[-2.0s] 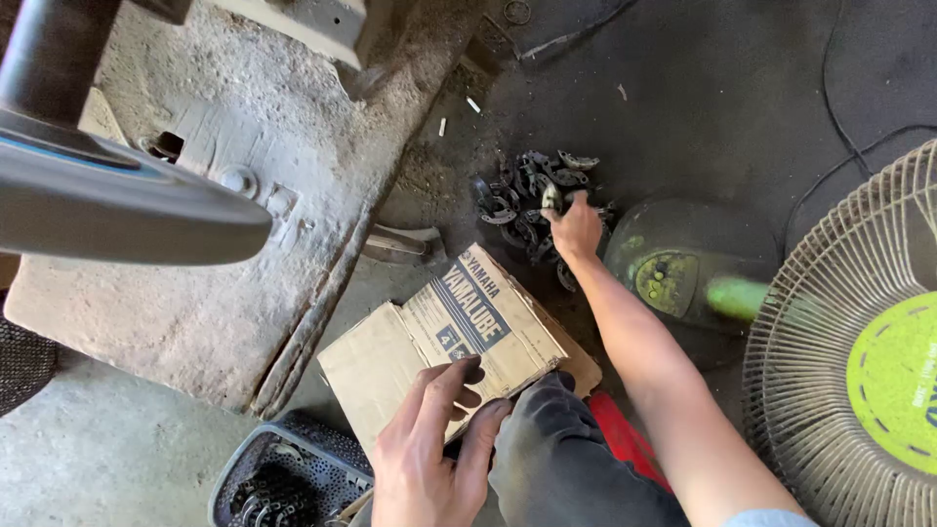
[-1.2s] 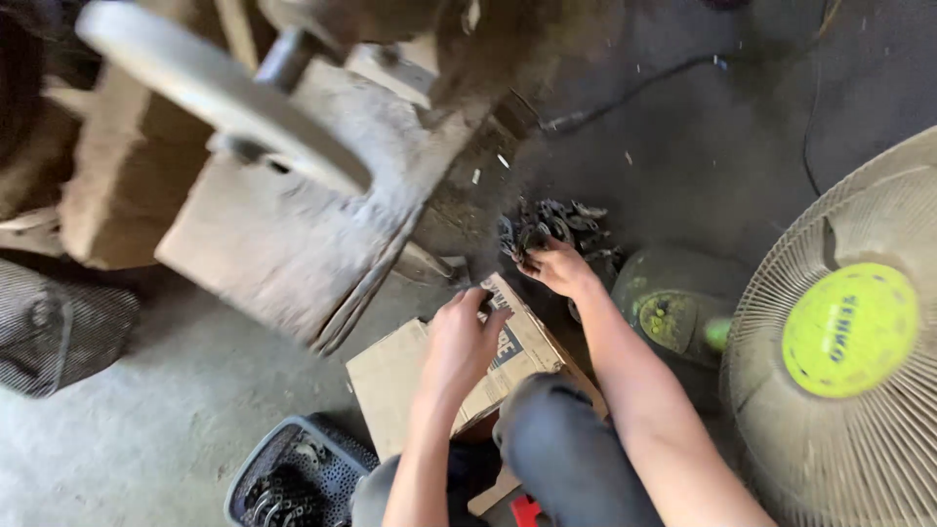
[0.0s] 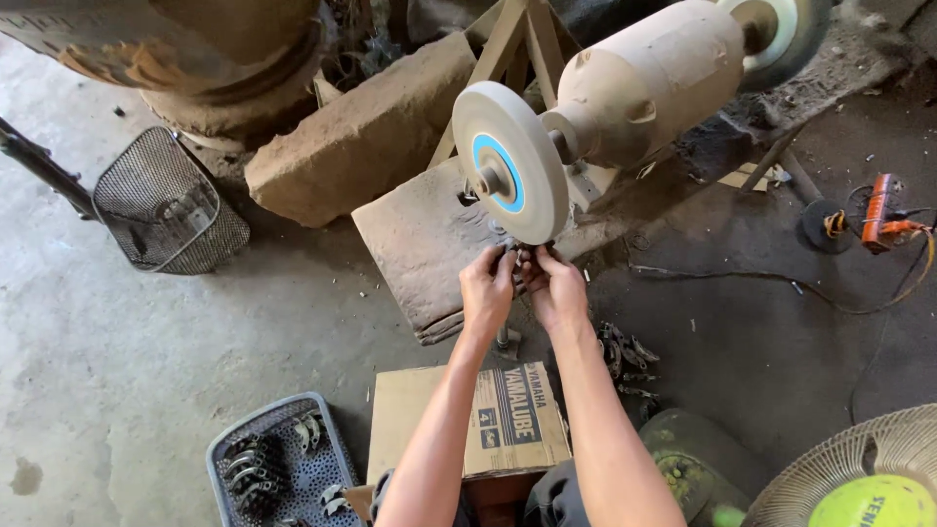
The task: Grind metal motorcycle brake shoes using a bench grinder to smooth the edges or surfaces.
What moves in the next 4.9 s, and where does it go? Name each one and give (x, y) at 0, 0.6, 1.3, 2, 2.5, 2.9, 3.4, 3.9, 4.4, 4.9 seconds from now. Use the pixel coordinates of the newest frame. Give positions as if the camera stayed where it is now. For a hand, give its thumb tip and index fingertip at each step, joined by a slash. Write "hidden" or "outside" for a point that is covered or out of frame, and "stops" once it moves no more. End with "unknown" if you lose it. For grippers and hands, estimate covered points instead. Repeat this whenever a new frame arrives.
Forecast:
curved metal brake shoe: (520, 255) (515, 246) (507, 250) (506, 249) (504, 258) (505, 241) (503, 246) (504, 240) (496, 246) (496, 244)
left hand: (511, 254)/(508, 253) (507, 249)/(505, 245) (495, 265)/(490, 261) (501, 261)/(497, 253) (494, 259)/(490, 252) (492, 262)/(489, 257) (496, 268)/(496, 265) (491, 264)/(490, 258) stops
right hand: (543, 247)/(535, 240) (538, 240)/(531, 234) (522, 249)/(519, 242) (528, 242)/(523, 235) (523, 244)/(519, 234) (516, 241)/(512, 237) (517, 244)/(510, 239) (515, 243)/(507, 243) (509, 245)/(501, 241) (509, 243)/(502, 236)

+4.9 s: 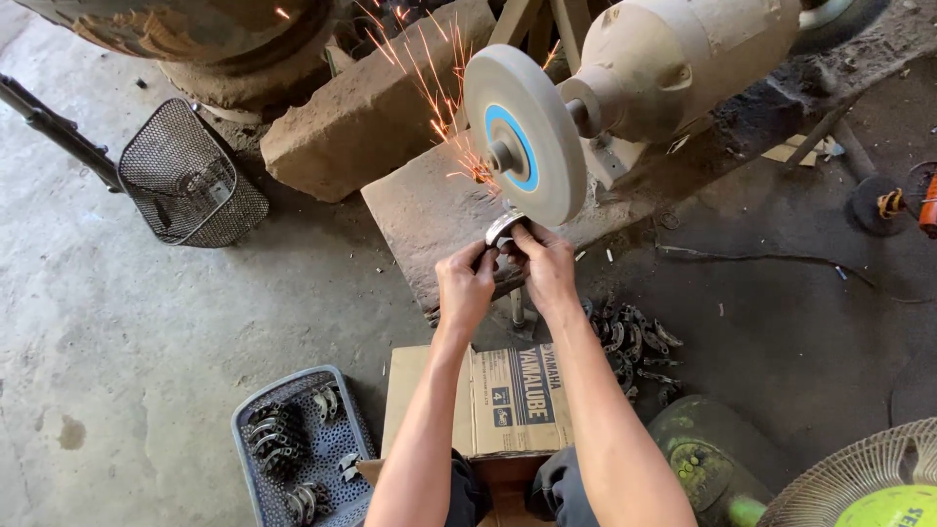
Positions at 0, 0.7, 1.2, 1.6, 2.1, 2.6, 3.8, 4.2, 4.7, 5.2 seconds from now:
curved metal brake shoe: (504, 227) (504, 226) (505, 232) (505, 230) (500, 235) (544, 236) (544, 238) (543, 241) (545, 241) (538, 237)
left hand: (492, 251)/(492, 244) (493, 244)/(491, 233) (491, 253)/(491, 240) (493, 248)/(491, 234) (477, 255)/(474, 242) (537, 239)/(532, 233) (537, 243)/(536, 238) (534, 238)/(534, 240) (536, 241)/(534, 233) (538, 256)/(538, 251)
right hand: (518, 226)/(510, 218) (524, 228)/(515, 221) (521, 235)/(513, 228) (523, 231)/(515, 227) (514, 240)/(506, 234) (572, 219)/(562, 213) (567, 216)/(559, 212) (565, 218)/(559, 207) (569, 219)/(562, 213) (555, 222)/(549, 217)

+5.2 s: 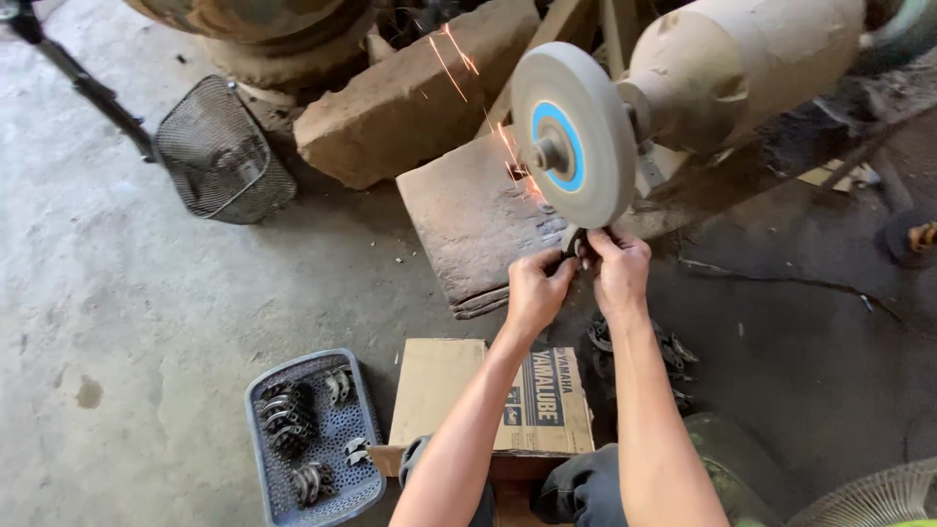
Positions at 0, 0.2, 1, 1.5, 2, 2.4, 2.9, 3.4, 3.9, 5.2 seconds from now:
curved metal brake shoe: (574, 240) (572, 239) (541, 229) (543, 229) (540, 228) (538, 228) (581, 230) (574, 232) (555, 234) (522, 243)
left hand: (573, 259)/(573, 254) (571, 259)/(571, 261) (530, 251)/(526, 244) (532, 245)/(528, 243) (520, 253)/(520, 243) (524, 250)/(524, 240) (558, 233)/(559, 231) (557, 238)/(558, 224) (548, 258)/(551, 261) (504, 271)/(501, 255)
right hand: (594, 226)/(587, 221) (590, 225)/(585, 220) (564, 230)/(553, 223) (565, 228)/(556, 222) (555, 234)/(547, 227) (556, 229)/(546, 224) (598, 236)/(585, 233) (594, 229)/(582, 228) (570, 227)/(558, 229) (538, 240)/(526, 234)

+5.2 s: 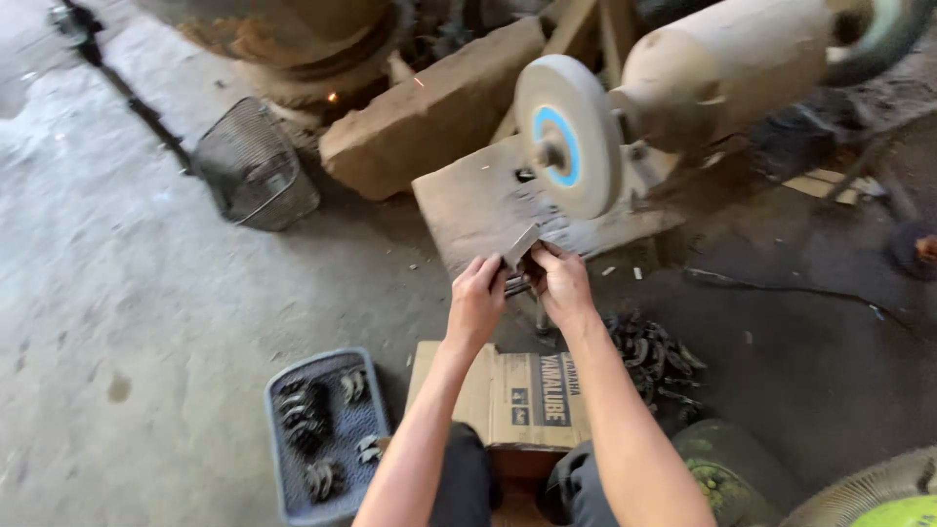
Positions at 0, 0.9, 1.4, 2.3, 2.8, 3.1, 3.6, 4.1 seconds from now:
curved metal brake shoe: (521, 246) (365, 363) (316, 376) hidden hidden hidden hidden hidden
small dark holding tool: hidden (386, 364) (403, 350) (433, 339) (651, 351) (627, 365) (607, 382) (621, 364)
left hand: (504, 271)/(501, 256) (383, 379)/(384, 370) (330, 369)/(329, 375) (435, 336)/(431, 334) (663, 372)/(651, 352) (638, 380)/(627, 362) (614, 402)/(610, 375) (631, 382)/(623, 360)
right hand: (537, 244)/(526, 238) (389, 364)/(387, 367) (403, 352)/(404, 353) (450, 348)/(454, 345) (694, 359)/(700, 361) (683, 379)/(684, 383) (655, 355)/(662, 361) (652, 369)/(659, 366)

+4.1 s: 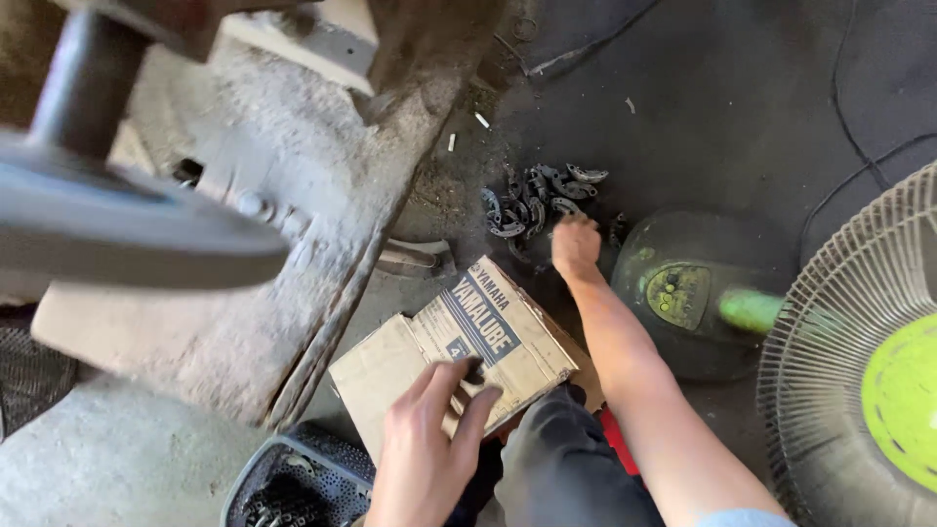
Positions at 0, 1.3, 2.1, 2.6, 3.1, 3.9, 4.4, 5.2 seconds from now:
curved metal brake shoe: (568, 211) (348, 243) (338, 252) (335, 254) (316, 274) (305, 271) (343, 253) (303, 277)
left hand: (494, 392)/(475, 358) (324, 272)/(321, 267) (306, 272)/(302, 265) (313, 275)/(306, 271) (314, 306)/(304, 292) (307, 309)/(302, 302) (333, 285)/(321, 272) (306, 322)/(300, 310)
right hand: (565, 233)/(570, 226) (377, 216)/(369, 212) (366, 219)/(356, 218) (362, 228)/(351, 224) (342, 254)/(335, 245) (327, 261)/(319, 250) (368, 230)/(363, 225) (321, 268)/(313, 262)

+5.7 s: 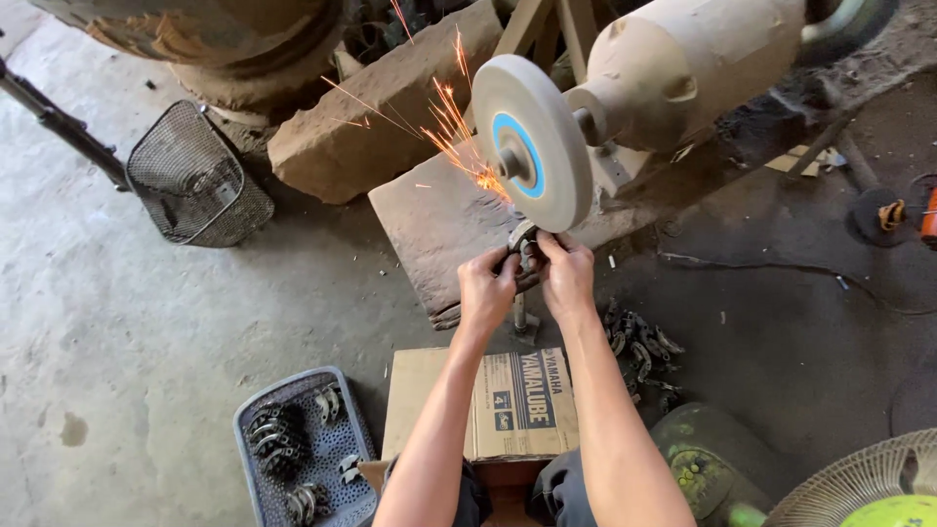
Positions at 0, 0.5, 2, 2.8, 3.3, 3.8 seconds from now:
curved metal brake shoe: (523, 236) (514, 231) (513, 230) (546, 241) (535, 239) (551, 239)
left hand: (515, 257)/(513, 254) (503, 254)/(501, 247) (494, 252)/(493, 237) (535, 249)/(532, 246) (523, 256)/(520, 246) (539, 250)/(535, 245)
right hand: (542, 230)/(537, 222) (530, 229)/(522, 225) (530, 234)/(520, 231) (573, 229)/(562, 223) (563, 236)/(554, 228) (575, 232)/(567, 227)

